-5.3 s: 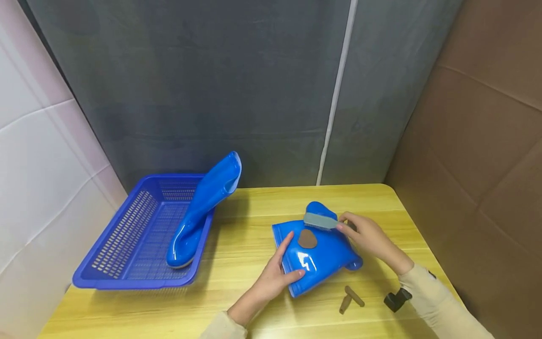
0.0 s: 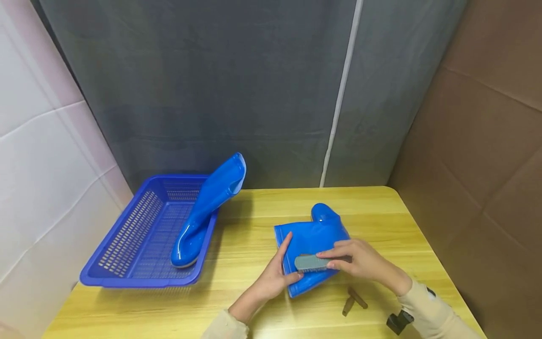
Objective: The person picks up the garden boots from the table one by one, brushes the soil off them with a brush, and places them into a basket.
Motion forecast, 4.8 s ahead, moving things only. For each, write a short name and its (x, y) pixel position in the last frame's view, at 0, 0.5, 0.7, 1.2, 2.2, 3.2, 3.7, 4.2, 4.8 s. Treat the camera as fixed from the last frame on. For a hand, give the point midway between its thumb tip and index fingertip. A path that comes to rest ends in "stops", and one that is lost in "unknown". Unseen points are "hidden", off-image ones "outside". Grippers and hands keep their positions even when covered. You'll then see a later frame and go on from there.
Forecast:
blue rubber boot: (317, 244) (324, 255) (322, 262) (318, 246) (322, 249) (320, 251) (320, 250) (320, 250) (318, 245)
grey-blue shoe brush: (316, 263) (317, 235) (313, 248) (318, 269) (322, 296) (342, 296) (351, 288) (350, 283) (349, 266)
brown clump of soil: hidden (309, 256) (311, 258) (311, 264) (311, 284) (322, 296) (308, 337) stops
right hand: (310, 259) (311, 236) (308, 247) (313, 266) (317, 291) (331, 292) (343, 285) (343, 280) (343, 266)

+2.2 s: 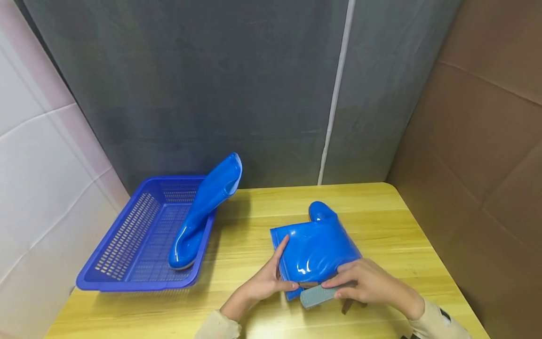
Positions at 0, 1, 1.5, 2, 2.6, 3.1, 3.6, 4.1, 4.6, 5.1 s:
blue rubber boot: (320, 248) (319, 249) (318, 249) (318, 249) (316, 244) (315, 241) (317, 231) (324, 227) (332, 226) (347, 217)
grey-blue shoe brush: (320, 295) (341, 294) (350, 287) (348, 281) (347, 265) (346, 261) (349, 254) (363, 249) (373, 251) (380, 254)
brown clump of soil: (308, 284) (319, 297) outside stops
right hand: (315, 290) (330, 291) (342, 284) (342, 279) (341, 264) (340, 261) (344, 253) (356, 249) (365, 250) (373, 254)

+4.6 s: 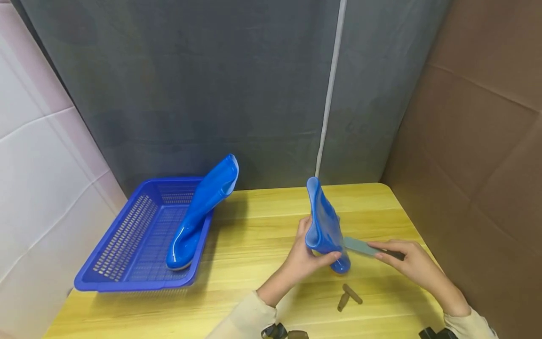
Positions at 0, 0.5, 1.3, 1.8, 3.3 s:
blue rubber boot: (326, 225) (341, 216) (344, 214) (324, 218) (309, 218)
grey-blue shoe brush: (366, 249) (373, 252) (375, 254) (374, 252) (372, 248)
left hand: (318, 229) (334, 234) (328, 234) (300, 222) (280, 196)
right hand: (359, 249) (366, 252) (368, 255) (367, 252) (365, 248)

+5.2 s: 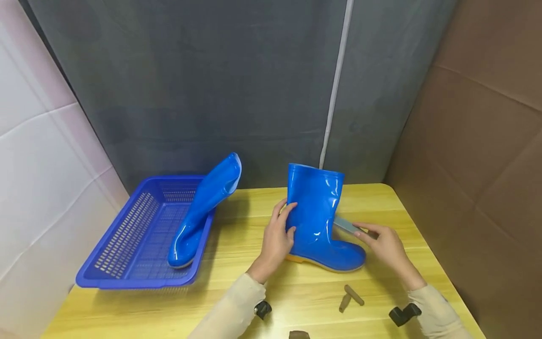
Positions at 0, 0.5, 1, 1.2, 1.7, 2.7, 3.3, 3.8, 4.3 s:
blue rubber boot: (315, 220) (312, 216) (314, 215) (315, 229) (317, 233) (309, 234) (310, 237) (308, 236) (308, 240)
grey-blue shoe brush: (351, 227) (344, 234) (346, 233) (349, 233) (355, 243) (355, 248) (350, 239) stops
brown clump of soil: hidden hidden hidden hidden hidden (315, 214) (324, 216) (323, 213) (326, 220)
left hand: (284, 213) (305, 233) (302, 228) (295, 218) (290, 228) (290, 216) (296, 205) (298, 207) (314, 204)
right hand: (340, 228) (334, 234) (338, 234) (341, 233) (342, 242) (348, 247) (345, 238) stops

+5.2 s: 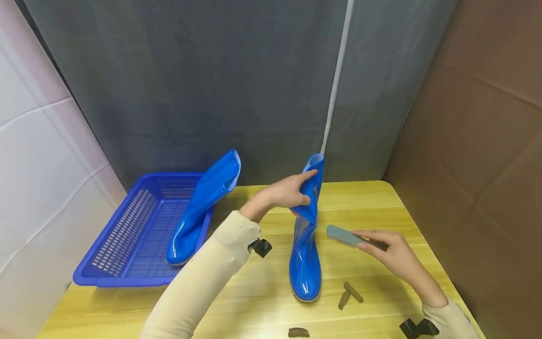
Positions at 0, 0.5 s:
brown clump of soil: (316, 190) (303, 191)
left hand: (302, 184) (287, 185)

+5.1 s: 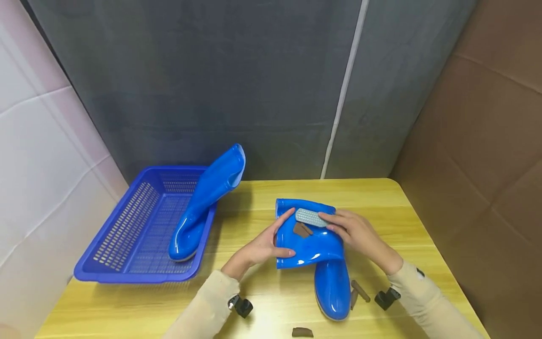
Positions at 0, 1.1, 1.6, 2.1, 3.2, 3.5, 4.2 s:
blue rubber boot: (321, 250) (321, 253) (320, 255) (319, 250) (316, 243) (315, 242) (316, 238)
grey-blue shoe brush: (315, 219) (312, 236) (310, 244) (311, 228) (312, 272) (314, 278) (312, 252)
brown clump of soil: (302, 230) hidden hidden (300, 239) (301, 263) hidden hidden
right hand: (311, 222) (308, 235) (307, 241) (306, 230) (308, 269) (309, 273) (309, 253)

